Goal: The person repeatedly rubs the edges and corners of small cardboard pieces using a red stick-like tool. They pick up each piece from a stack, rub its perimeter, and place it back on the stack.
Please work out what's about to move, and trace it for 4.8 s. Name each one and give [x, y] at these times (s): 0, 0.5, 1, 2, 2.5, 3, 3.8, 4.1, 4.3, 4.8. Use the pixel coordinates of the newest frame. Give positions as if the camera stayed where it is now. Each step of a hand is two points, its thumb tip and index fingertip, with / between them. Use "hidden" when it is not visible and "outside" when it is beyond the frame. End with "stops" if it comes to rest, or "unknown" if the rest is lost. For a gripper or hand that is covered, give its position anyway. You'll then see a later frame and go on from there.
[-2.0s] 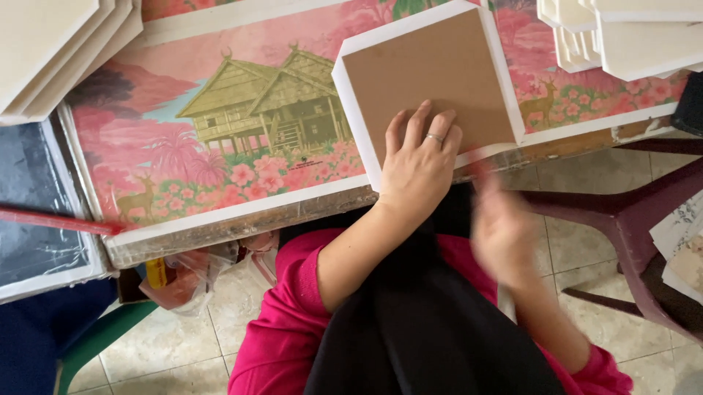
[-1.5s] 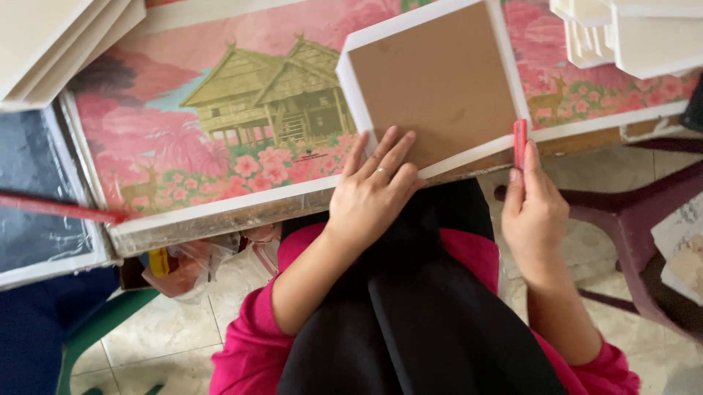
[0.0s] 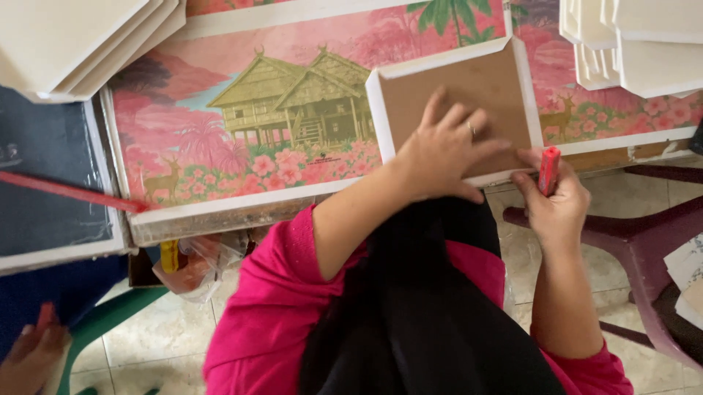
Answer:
red stick tool: [548, 172] [548, 143] [487, 171] [683, 177] [647, 170] [628, 168] [596, 165] [581, 169] [578, 181] [497, 203]
cream and brown cardboard piece: [456, 118] [464, 91] [466, 90] [402, 79] [484, 193] outside stops
cream and brown cardboard piece: [60, 33] [60, 33] [60, 33] [60, 33] [60, 33] [60, 33] outside [314, 33] [349, 58] [467, 124]
left hand: [482, 201]/[509, 144] [482, 157]/[512, 114] [436, 179]/[476, 121] [306, 142]/[311, 126] [318, 135]/[321, 111] [120, 38]/outside outside [211, 36]/[172, 9] [374, 139]/[371, 114] [453, 186]/[464, 175]
right hand: [521, 171]/[534, 159] [537, 180]/[551, 141] [499, 190]/[499, 156] [610, 177]/[617, 165] [572, 192]/[612, 174] [680, 135]/[634, 165] [567, 169]/[565, 161] [558, 181]/[557, 165] [556, 192]/[552, 173] [503, 195]/[503, 179]

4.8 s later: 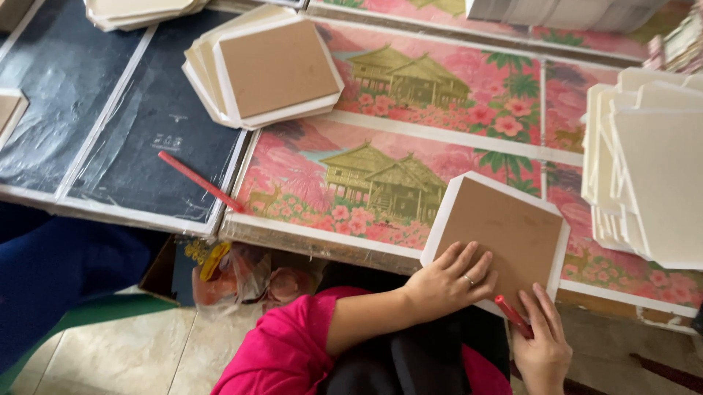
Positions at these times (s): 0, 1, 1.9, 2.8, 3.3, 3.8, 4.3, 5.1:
red stick tool: [513, 316] [554, 292] [540, 276] [548, 324] [563, 310] [552, 293] [540, 284] [460, 284]
cream and brown cardboard piece: [500, 241] [500, 217] [505, 211] [497, 211] [485, 239] [502, 223] [503, 216] [502, 210]
left hand: [482, 280]/[493, 273] [519, 277]/[547, 246] [474, 256]/[484, 241] [479, 283]/[475, 260] [492, 311]/[518, 284] [516, 278]/[546, 265] [472, 265]/[480, 242] [478, 241]/[474, 236]
right hand: [519, 311]/[522, 295] [546, 326]/[569, 290] [534, 293]/[538, 268] [528, 326]/[529, 327] [522, 302]/[541, 308] [555, 321]/[561, 296] [524, 311]/[541, 289] [462, 296]/[461, 287]

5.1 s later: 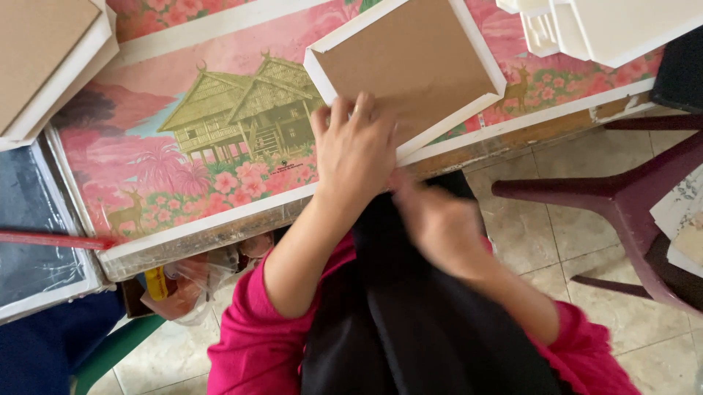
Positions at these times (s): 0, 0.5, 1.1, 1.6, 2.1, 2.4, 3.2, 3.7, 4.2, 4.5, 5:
red stick tool: [395, 184] [427, 199] [646, 145] [573, 123] [510, 126] [513, 124] [477, 175] [508, 144] [508, 118] [488, 133] [370, 185]
cream and brown cardboard piece: [406, 71] [355, 99] [517, 16] [610, 7] stops
cream and brown cardboard piece: [35, 53] [35, 53] [35, 53] [35, 53] outside [9, 76] [396, 116] [411, 93] [405, 81] stops
left hand: [393, 128]/[387, 123] [338, 168]/[356, 147] [361, 198]/[371, 187] [130, 71]/[100, 33] outside outside [413, 172]/[413, 150] [447, 177]/[458, 122] [453, 133]/[470, 100] [402, 164]/[391, 114] [377, 89]/[375, 69]
right hand: [403, 197]/[399, 187] [435, 220]/[437, 209] [570, 125]/[623, 100] [558, 129]/[551, 125] [479, 123]/[476, 119] [479, 124]/[475, 121] [456, 166]/[460, 161] [481, 146]/[497, 138] [500, 155]/[502, 122] [492, 153]/[498, 127] [395, 208]/[387, 183]

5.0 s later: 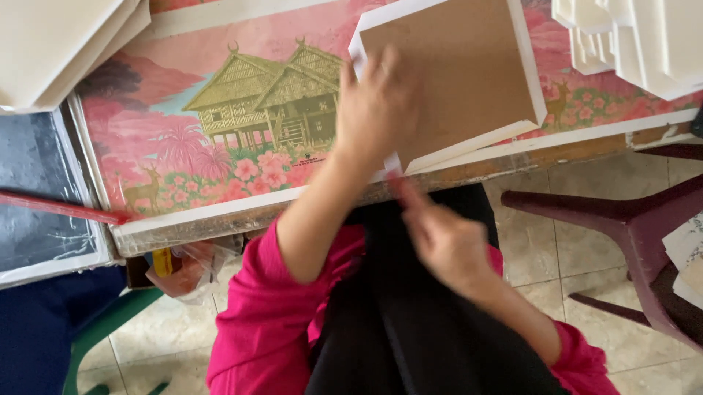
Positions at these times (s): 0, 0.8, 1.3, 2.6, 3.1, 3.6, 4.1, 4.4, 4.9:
red stick tool: [397, 187] [503, 206] [505, 193] [496, 200] [608, 138] [493, 162] [481, 160] [452, 166] [562, 172]
cream and brown cardboard piece: [448, 82] [424, 120] [423, 122] [428, 139] [456, 87] [454, 83] [442, 93] [447, 90] [408, 122]
left hand: [415, 90]/[417, 69] [431, 202]/[438, 190] [473, 61]/[472, 32] [435, 193]/[437, 167] [474, 165]/[509, 113] [461, 156]/[491, 111] [418, 156]/[428, 132] [432, 113]/[420, 117] [377, 186]/[384, 172]
right hand: [419, 212]/[415, 187] [494, 194]/[501, 191] [492, 200]/[480, 201] [474, 186]/[480, 180] [590, 167]/[594, 150] [506, 178]/[515, 137] [488, 186]/[491, 152] [465, 188]/[466, 155] [545, 180]/[564, 175]

